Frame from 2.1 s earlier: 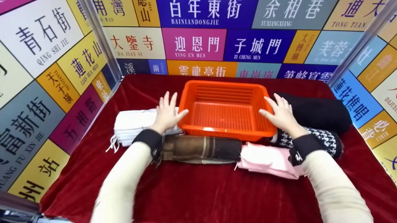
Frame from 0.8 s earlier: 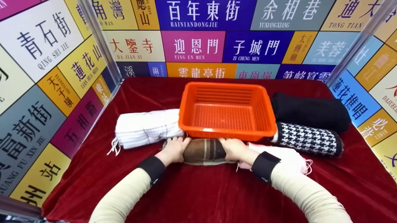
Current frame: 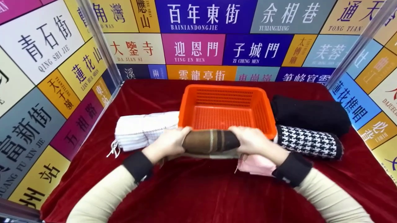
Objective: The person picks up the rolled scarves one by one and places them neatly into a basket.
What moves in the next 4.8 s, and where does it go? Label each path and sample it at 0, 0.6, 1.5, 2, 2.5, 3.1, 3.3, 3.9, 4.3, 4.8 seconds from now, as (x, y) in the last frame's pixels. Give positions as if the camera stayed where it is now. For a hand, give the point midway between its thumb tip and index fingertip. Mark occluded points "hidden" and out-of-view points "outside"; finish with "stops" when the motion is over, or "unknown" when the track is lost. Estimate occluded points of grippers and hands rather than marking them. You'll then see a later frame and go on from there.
brown plaid rolled scarf: (210, 142) (229, 105) (225, 104) (226, 108) (226, 108) (227, 104) stops
pink rolled scarf: (265, 165) (265, 165) (265, 165) (265, 165) (265, 165) (265, 165) (265, 165) (274, 164) stops
left hand: (191, 137) (211, 100) (213, 94) (214, 97) unknown
right hand: (233, 140) (252, 103) (249, 102) (250, 99) (250, 100) (312, 108) (297, 136) (282, 156) (282, 161) (283, 161)

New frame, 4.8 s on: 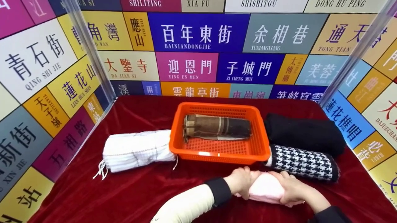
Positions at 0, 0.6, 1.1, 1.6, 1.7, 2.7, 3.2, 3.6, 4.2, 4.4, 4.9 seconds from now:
pink rolled scarf: (267, 188) (266, 188) (266, 186) (252, 170) (246, 156) (215, 136) (217, 140) stops
left hand: (257, 183) (257, 182) (254, 180) (239, 166) (233, 153) (205, 130) unknown
right hand: (278, 184) (278, 184) (278, 182) (266, 164) (260, 150) (231, 133) (231, 137) (228, 130) (247, 151) (249, 174) (250, 187)

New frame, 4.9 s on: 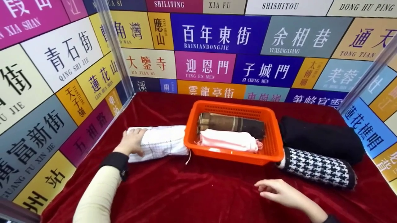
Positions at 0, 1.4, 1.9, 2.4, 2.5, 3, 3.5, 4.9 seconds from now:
white checked rolled scarf: (156, 142) (139, 118) (210, 181) (233, 185) (235, 182) (235, 182) (233, 183) (246, 155)
left hand: (149, 139) (125, 121) (182, 163) (217, 171) (220, 169) (221, 174) (212, 173) (213, 143)
right hand: (262, 187) (265, 186) (271, 184) (269, 167) (268, 165) (257, 177) (261, 177) (284, 151)

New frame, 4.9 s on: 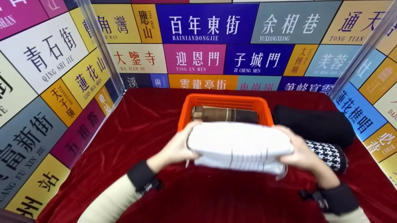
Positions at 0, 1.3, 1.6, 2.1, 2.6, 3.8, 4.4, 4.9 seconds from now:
white checked rolled scarf: (239, 146) (229, 128) stops
houndstooth rolled scarf: (315, 155) (315, 155) (315, 155) (315, 155) (310, 153) (319, 138) (282, 144) (228, 172)
left hand: (206, 136) (217, 122) (217, 125) (212, 113) (214, 152) (202, 159) (204, 148) (217, 148)
right hand: (277, 140) (251, 124) (251, 127) (282, 121) (319, 150) (333, 137) (304, 140) (242, 164)

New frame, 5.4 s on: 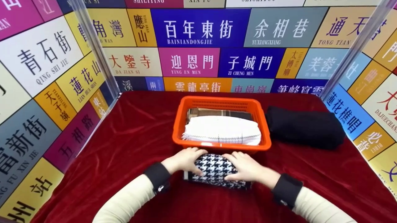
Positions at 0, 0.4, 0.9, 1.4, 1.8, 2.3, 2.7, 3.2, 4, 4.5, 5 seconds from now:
houndstooth rolled scarf: (217, 170) (218, 172) (217, 172) (218, 171) (224, 143) (223, 100) (221, 107) (220, 110) (219, 106) stops
left hand: (209, 160) (205, 164) (205, 166) (205, 165) (208, 134) (209, 94) (209, 102) (208, 104) (199, 149) (190, 170) (193, 172)
right hand: (228, 163) (234, 167) (234, 169) (236, 167) (244, 137) (242, 96) (239, 101) (238, 106) unknown

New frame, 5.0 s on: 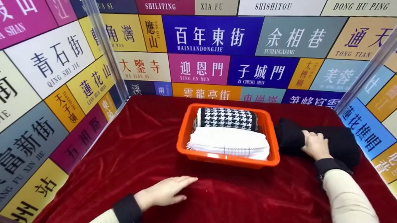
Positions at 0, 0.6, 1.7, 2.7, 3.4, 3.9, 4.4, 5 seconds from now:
black rolled scarf: (318, 142) (332, 121) (234, 205) (232, 203) (232, 198) (239, 143) (238, 120) hidden
left hand: (195, 185) (199, 184) (218, 168) (210, 186) (209, 179) (210, 122) (212, 95) unknown
right hand: (305, 136) (336, 116) (232, 186) (259, 194) (261, 187) (274, 127) (270, 100) unknown

